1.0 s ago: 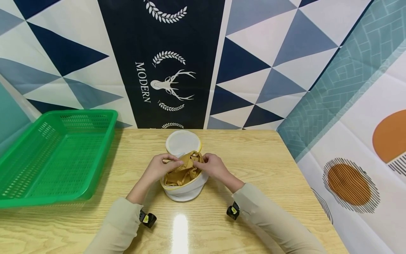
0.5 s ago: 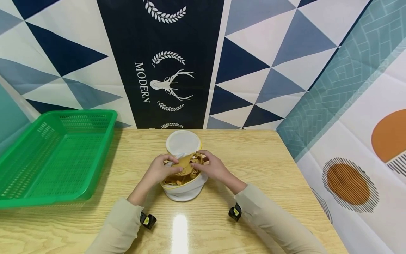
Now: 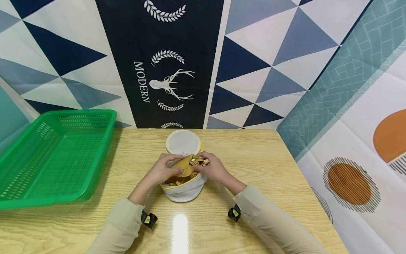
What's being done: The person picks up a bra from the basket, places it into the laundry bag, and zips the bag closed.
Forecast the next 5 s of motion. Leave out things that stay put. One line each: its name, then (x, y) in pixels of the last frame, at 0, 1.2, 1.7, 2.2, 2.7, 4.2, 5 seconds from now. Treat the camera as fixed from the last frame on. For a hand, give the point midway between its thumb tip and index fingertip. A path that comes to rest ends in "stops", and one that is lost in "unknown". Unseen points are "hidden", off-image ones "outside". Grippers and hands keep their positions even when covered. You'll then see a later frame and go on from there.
left hand: (191, 163) (192, 168) (191, 170) (193, 169) (194, 172) (184, 167) (182, 171)

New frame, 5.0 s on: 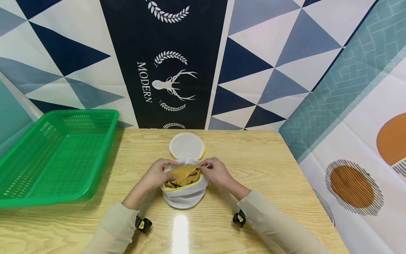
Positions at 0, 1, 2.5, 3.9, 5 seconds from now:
left hand: (184, 171) (179, 169) (180, 172) (189, 165) (188, 163)
right hand: (206, 167) (203, 171) (202, 172) (204, 176) (205, 172)

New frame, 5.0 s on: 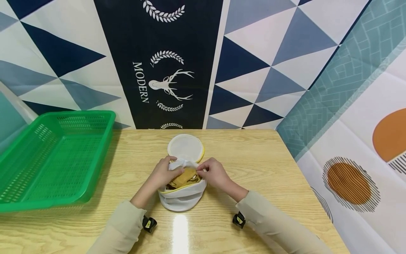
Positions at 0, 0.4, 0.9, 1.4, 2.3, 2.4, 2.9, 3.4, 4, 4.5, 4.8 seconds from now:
left hand: (187, 164) (187, 164) (185, 162) (172, 171) (176, 173) (176, 173) (175, 170) (175, 170) (173, 167) (168, 166) (166, 164)
right hand: (204, 172) (203, 172) (203, 180) (204, 178) (204, 175) (204, 176) (200, 176) (202, 181) (209, 167) (214, 162) (215, 162)

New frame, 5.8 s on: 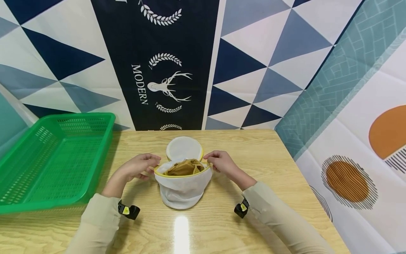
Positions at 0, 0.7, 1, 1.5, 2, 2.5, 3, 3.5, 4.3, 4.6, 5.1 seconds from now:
left hand: (165, 159) (167, 152) (169, 153) (173, 156) (175, 155) (175, 148) (174, 148) (175, 147) (173, 139) stops
right hand: (213, 159) (214, 153) (212, 153) (210, 154) (207, 153) (207, 152) (207, 150) (208, 148) (210, 143) (211, 141) (212, 140)

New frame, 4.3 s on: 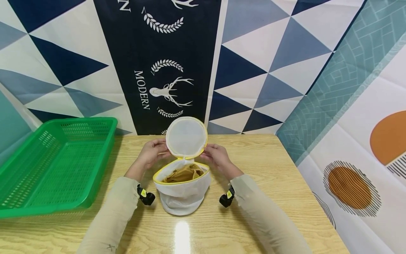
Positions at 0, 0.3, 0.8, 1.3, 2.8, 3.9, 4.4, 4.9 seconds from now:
left hand: (175, 143) (174, 142) (174, 141) (173, 142) (170, 149) (168, 152) (168, 155) (168, 157)
right hand: (211, 147) (212, 145) (213, 144) (212, 144) (214, 150) (212, 155) (212, 156) (212, 158)

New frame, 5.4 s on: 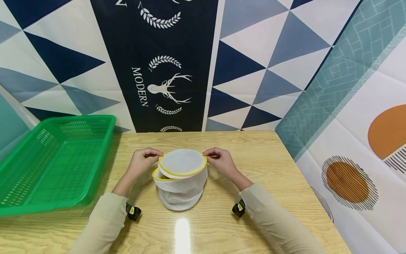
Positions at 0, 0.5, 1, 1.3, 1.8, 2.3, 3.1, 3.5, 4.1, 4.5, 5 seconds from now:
left hand: (167, 156) (166, 155) (170, 155) (170, 155) (171, 156) (169, 153) (171, 149) (181, 146) (186, 148) stops
right hand: (212, 156) (212, 156) (210, 148) (205, 145) (196, 152) (196, 152) (195, 152) (195, 152) (194, 151) (189, 155) (190, 153)

